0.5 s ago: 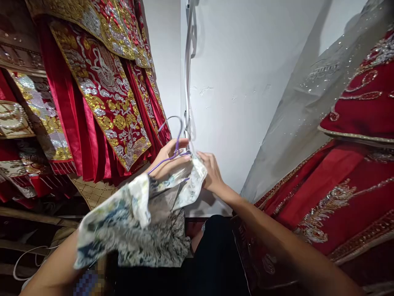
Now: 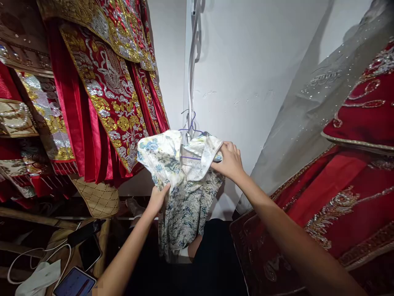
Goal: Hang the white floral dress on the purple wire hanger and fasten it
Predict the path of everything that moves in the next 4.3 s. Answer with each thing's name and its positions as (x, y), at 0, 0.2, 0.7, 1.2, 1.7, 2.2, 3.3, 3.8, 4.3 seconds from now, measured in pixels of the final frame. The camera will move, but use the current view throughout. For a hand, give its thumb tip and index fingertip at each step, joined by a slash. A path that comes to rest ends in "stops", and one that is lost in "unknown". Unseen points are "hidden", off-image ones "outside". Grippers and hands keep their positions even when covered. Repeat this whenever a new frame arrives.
white floral dress: (182, 187) (185, 188) (180, 184) (181, 190) (189, 184) (184, 185) (183, 182) (192, 193) (191, 214)
left hand: (169, 183)/(168, 180) (166, 191)/(165, 188) (173, 202)/(172, 199) (169, 206)/(157, 197) (192, 215)/(194, 212) (193, 216)/(194, 219) (143, 146)/(145, 147) (165, 195)/(166, 193) (180, 194)/(182, 193)
right hand: (210, 160)/(215, 146) (208, 166)/(210, 144) (189, 208)/(189, 212) (194, 207)/(195, 217) (194, 210)/(192, 222) (200, 153)/(199, 157) (193, 169)/(190, 175) (204, 192)/(202, 199) (193, 209)/(199, 219)

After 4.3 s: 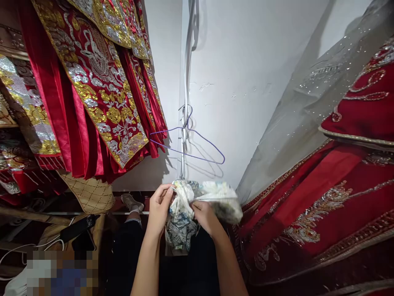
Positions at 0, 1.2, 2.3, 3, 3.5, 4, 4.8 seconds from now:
white floral dress: (185, 210) (173, 201) (181, 189) (186, 189) (192, 185) (186, 186) (166, 234)
purple wire hanger: (187, 132) (187, 132) (195, 126) (189, 126) (190, 125) (188, 127) (178, 169)
left hand: (173, 190)/(176, 189) (154, 195)/(152, 195) (158, 138)/(158, 135) (168, 137)/(170, 141) (159, 135)/(162, 141) (152, 144)/(157, 144) (179, 185)/(190, 179)
right hand: (187, 205)/(193, 215) (191, 160)/(188, 157) (205, 161)/(205, 165) (230, 152)/(232, 132) unknown

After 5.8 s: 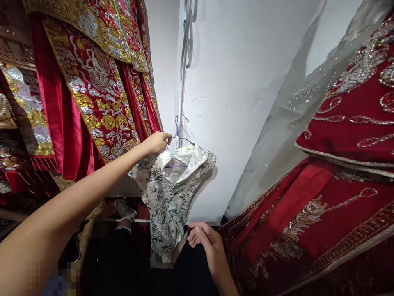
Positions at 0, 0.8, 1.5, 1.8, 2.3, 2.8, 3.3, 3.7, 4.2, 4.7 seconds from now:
white floral dress: (171, 196) (167, 191) (173, 186) (171, 185) (168, 184) (167, 178) (176, 182) (193, 191) (177, 184) (171, 177)
left hand: (164, 143)/(170, 145) (164, 151)/(170, 141) (171, 213)/(170, 220) (168, 212)/(170, 215) (167, 210)/(171, 213) (181, 200)/(184, 204) (197, 216)/(200, 221) (183, 223)/(183, 233) (178, 156)/(180, 159) unknown

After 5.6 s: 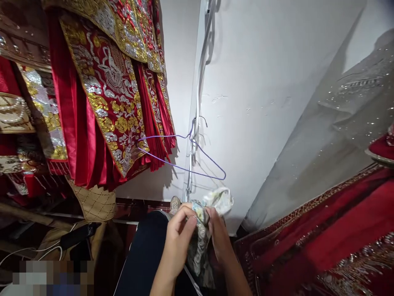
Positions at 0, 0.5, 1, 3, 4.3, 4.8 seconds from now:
white floral dress: (202, 230) (200, 251) (195, 216) (208, 206) (192, 203) (190, 199)
purple wire hanger: (190, 141) (190, 141) (190, 141) (197, 142) (210, 142) (202, 143)
left hand: (197, 216)/(198, 227) (198, 206)/(200, 212) (171, 215)/(177, 217) (169, 157)/(171, 157) (159, 187)/(174, 187) (165, 214)/(162, 211)

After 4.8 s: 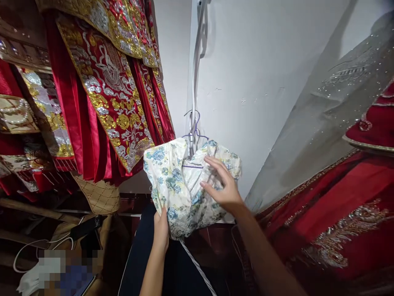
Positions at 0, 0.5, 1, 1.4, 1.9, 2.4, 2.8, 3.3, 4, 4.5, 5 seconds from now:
white floral dress: (188, 187) (186, 189) (194, 186) (195, 183) (192, 183) (193, 185) (197, 180) (196, 183) (191, 211) (201, 205) (189, 194)
left hand: (165, 203)/(163, 201) (166, 209)/(165, 204) (193, 217)/(195, 214) (194, 220)/(195, 226) (192, 219)/(193, 215) (197, 221)/(197, 223) (203, 199)/(204, 194) (171, 140)/(173, 142) (185, 178)/(188, 181) (183, 200)/(176, 209) (153, 183)/(151, 184)
right hand: (203, 181)/(204, 162) (194, 204)/(193, 214) (192, 211)/(194, 223) (195, 208)/(191, 220) (189, 212)/(194, 223) (205, 170)/(207, 176) (206, 149)/(209, 154) (200, 167)/(205, 172) (194, 179)/(184, 188) (203, 171)/(199, 168) (208, 168)/(205, 169)

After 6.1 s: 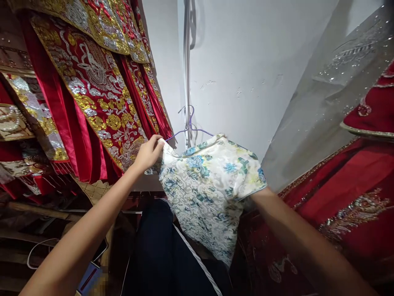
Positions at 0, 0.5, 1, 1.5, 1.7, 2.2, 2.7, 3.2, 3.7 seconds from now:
white floral dress: (206, 193) (206, 200) (207, 212) (160, 204) (165, 200) (193, 183) (196, 181) (186, 176) (188, 179)
purple wire hanger: (191, 130) (186, 134) (179, 142) (144, 159) (140, 154) (182, 115) (183, 131) stops
left hand: (163, 142)/(163, 139) (167, 137)/(170, 134) (191, 156)/(192, 147) (137, 175)/(146, 176) (135, 163)/(144, 162) (162, 166)/(154, 158) (184, 189)/(179, 189) (181, 203)/(181, 204) (189, 209)/(191, 214)

